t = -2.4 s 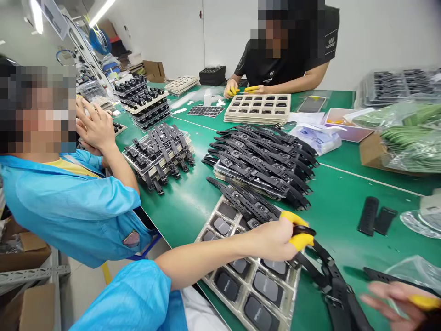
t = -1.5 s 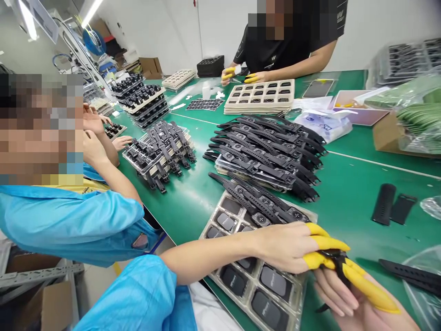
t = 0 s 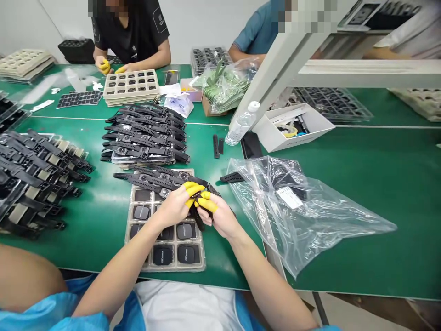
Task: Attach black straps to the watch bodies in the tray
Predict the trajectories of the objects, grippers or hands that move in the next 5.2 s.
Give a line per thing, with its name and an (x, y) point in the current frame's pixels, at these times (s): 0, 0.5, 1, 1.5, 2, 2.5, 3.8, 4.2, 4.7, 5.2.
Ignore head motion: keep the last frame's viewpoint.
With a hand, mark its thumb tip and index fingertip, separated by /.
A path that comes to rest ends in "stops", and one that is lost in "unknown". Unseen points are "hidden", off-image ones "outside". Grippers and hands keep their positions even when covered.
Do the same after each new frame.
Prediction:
black smartwatch body: (196, 196) (197, 196) (186, 194) (142, 193) stops
black smartwatch body: hidden hidden (185, 210) (185, 210) (185, 210) hidden (193, 198) (191, 199) (186, 198) (155, 177)
black watch strap: (198, 217) (201, 211) (201, 200) (162, 197) hidden hidden hidden hidden hidden hidden
black watch strap: hidden hidden hidden hidden (224, 186) (232, 193) (203, 212) (201, 213) (205, 221) (182, 194)
left hand: (189, 198)/(204, 188) (194, 201)/(204, 189) (178, 194)/(186, 184) (129, 191)/(133, 192) (176, 210)/(173, 207) (182, 213)/(183, 214) (188, 202)/(199, 191) (188, 204)/(197, 195) (191, 201)/(189, 194) (169, 176)/(163, 173)
right hand: (197, 198)/(201, 204) (199, 195)/(203, 201) (197, 201)/(196, 202) (222, 206)/(230, 206) (231, 198)/(233, 199) (228, 186)/(228, 187) (198, 197)/(199, 207) (196, 198)/(197, 210) (197, 199)/(194, 209) (205, 189)/(209, 193)

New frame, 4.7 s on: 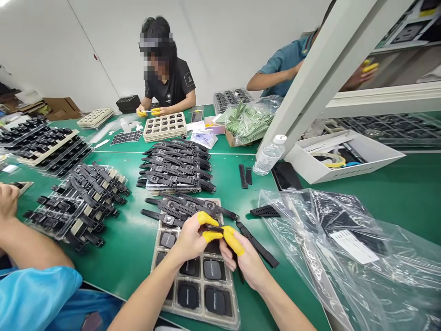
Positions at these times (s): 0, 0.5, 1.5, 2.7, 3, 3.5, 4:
black smartwatch body: (214, 230) (184, 204) (220, 229) (223, 230) (207, 223) (214, 240) (214, 240)
black watch strap: (236, 259) (210, 225) hidden (231, 257) (188, 217) hidden hidden
left hand: (219, 233)/(217, 225) (197, 205)/(191, 200) (213, 230)/(229, 222) (222, 236)/(231, 221) (193, 223)/(199, 218) (194, 233)/(194, 231) (190, 242)/(186, 240)
right hand: (225, 232)/(223, 243) (234, 222)/(239, 227) (224, 234)/(227, 239) (226, 230)/(228, 236) (234, 239)/(235, 245) (252, 244)/(259, 247) (260, 244)/(270, 248)

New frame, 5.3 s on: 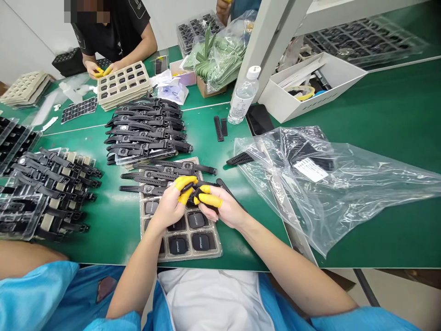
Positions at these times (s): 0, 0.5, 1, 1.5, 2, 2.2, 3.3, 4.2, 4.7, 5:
black smartwatch body: (188, 188) (195, 189) (195, 191) (152, 180) (197, 190) (195, 190) (173, 195) (172, 204) stops
black smartwatch body: (152, 207) (152, 207) (152, 207) (152, 207) (152, 207) (152, 207) (152, 207) (152, 207) (152, 207) (174, 193)
black watch strap: (207, 198) (208, 196) (208, 199) (180, 194) (204, 213) (204, 213) (195, 200) (191, 208) (191, 208) hidden
black watch strap: hidden hidden hidden hidden hidden hidden (221, 186) (230, 197) (234, 168) (225, 203)
left hand: (189, 192)/(198, 180) (192, 193)/(202, 179) (193, 196)/(202, 184) (163, 176)/(161, 175) (191, 196)/(205, 182) (191, 194)/(204, 180) (154, 199)/(163, 194) (141, 212)/(152, 207) (146, 211)/(149, 209) (174, 198)/(174, 188)
right hand: (198, 194)/(198, 200) (200, 190)/(203, 197) (198, 190)/(201, 198) (195, 198)/(199, 212) (196, 196)/(200, 200) (198, 192)/(202, 195) (196, 203)/(194, 205) (232, 200)/(235, 195) (235, 180)/(237, 178) (249, 205)/(222, 191)

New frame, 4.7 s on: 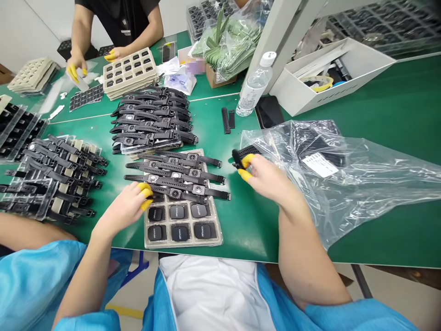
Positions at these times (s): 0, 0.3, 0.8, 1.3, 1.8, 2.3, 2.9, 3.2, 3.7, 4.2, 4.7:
black smartwatch body: (156, 196) (177, 182) (192, 179) (193, 182) (198, 181) (191, 181) (161, 165) (198, 184) (201, 183) (189, 183) (157, 201)
black watch strap: (239, 160) (230, 190) (200, 196) (206, 196) (212, 193) (210, 192) (184, 188) (209, 200) (206, 203) (209, 188) hidden
left hand: (150, 200)/(152, 198) (178, 187)/(178, 177) (189, 187)/(200, 172) (189, 187)/(205, 175) (194, 189)/(204, 175) (195, 187)/(198, 178) (168, 163)/(166, 160) (194, 187)/(209, 175) (197, 190)/(208, 176) (175, 187)/(184, 174) (144, 199)/(151, 200)
right hand: (240, 172)/(242, 171) (254, 193)/(227, 180) (197, 190)/(197, 190) (199, 186)/(200, 191) (203, 181)/(206, 189) (201, 183)/(201, 186) (202, 181)/(207, 184) (199, 190)/(202, 195) (201, 184)/(205, 189) (199, 192)/(201, 192) (249, 161)/(245, 146)

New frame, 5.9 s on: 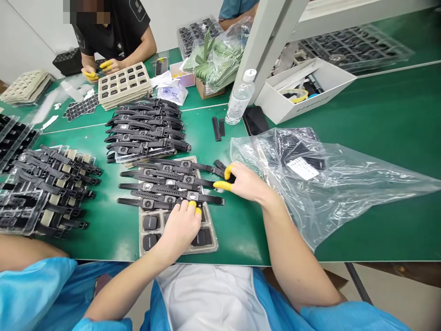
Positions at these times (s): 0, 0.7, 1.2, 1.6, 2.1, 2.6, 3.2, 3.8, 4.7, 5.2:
black smartwatch body: hidden (186, 188) (189, 191) (190, 190) (191, 190) (190, 191) (190, 189) (190, 190) (156, 176) (191, 191)
black watch strap: (222, 169) (237, 166) (205, 208) (205, 206) (205, 199) (205, 201) (204, 199) (205, 202) (180, 202) (194, 212)
left hand: (194, 218)/(194, 220) (192, 189)/(193, 182) (183, 195)/(198, 183) (184, 195)/(197, 180) (189, 195)/(198, 184) (188, 198)/(197, 187) (187, 195)/(197, 185) (188, 198)/(196, 184) (162, 175)/(160, 170) (186, 196)/(198, 183)
right hand: (215, 184)/(225, 179) (226, 162)/(228, 164) (190, 199)/(192, 201) (194, 194)/(197, 197) (196, 190)/(200, 198) (194, 190)/(197, 199) (196, 188)/(199, 197) (193, 190)/(197, 198) (192, 192)/(197, 193) (193, 194)/(196, 199)

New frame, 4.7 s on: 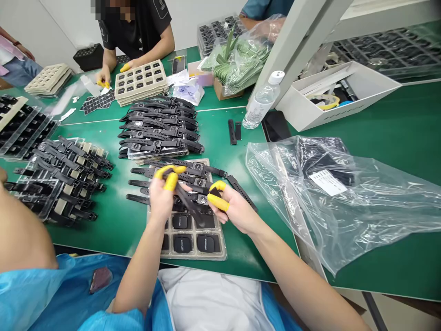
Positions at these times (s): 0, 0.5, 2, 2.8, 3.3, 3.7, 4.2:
black smartwatch body: (168, 175) (204, 194) (206, 221) (206, 220) hidden hidden hidden
black smartwatch body: (181, 222) hidden hidden hidden (193, 195) (196, 198) (198, 199)
black watch strap: (191, 204) (205, 216) (223, 225) (229, 227) hidden hidden hidden
black watch strap: (241, 191) (241, 191) (241, 191) (241, 175) (201, 223) (207, 216) (207, 215)
left hand: (175, 175)/(172, 169) (197, 198)/(211, 186) (186, 214)/(186, 212) (178, 222)/(179, 223) (191, 201)/(201, 186) (191, 201)/(206, 189) (196, 207)/(206, 193)
right hand: (206, 195)/(209, 197) (206, 198)/(208, 202) (228, 223)/(236, 222) (234, 178)/(239, 174) (199, 211)/(197, 210) (202, 204)/(201, 209) (203, 200)/(206, 209)

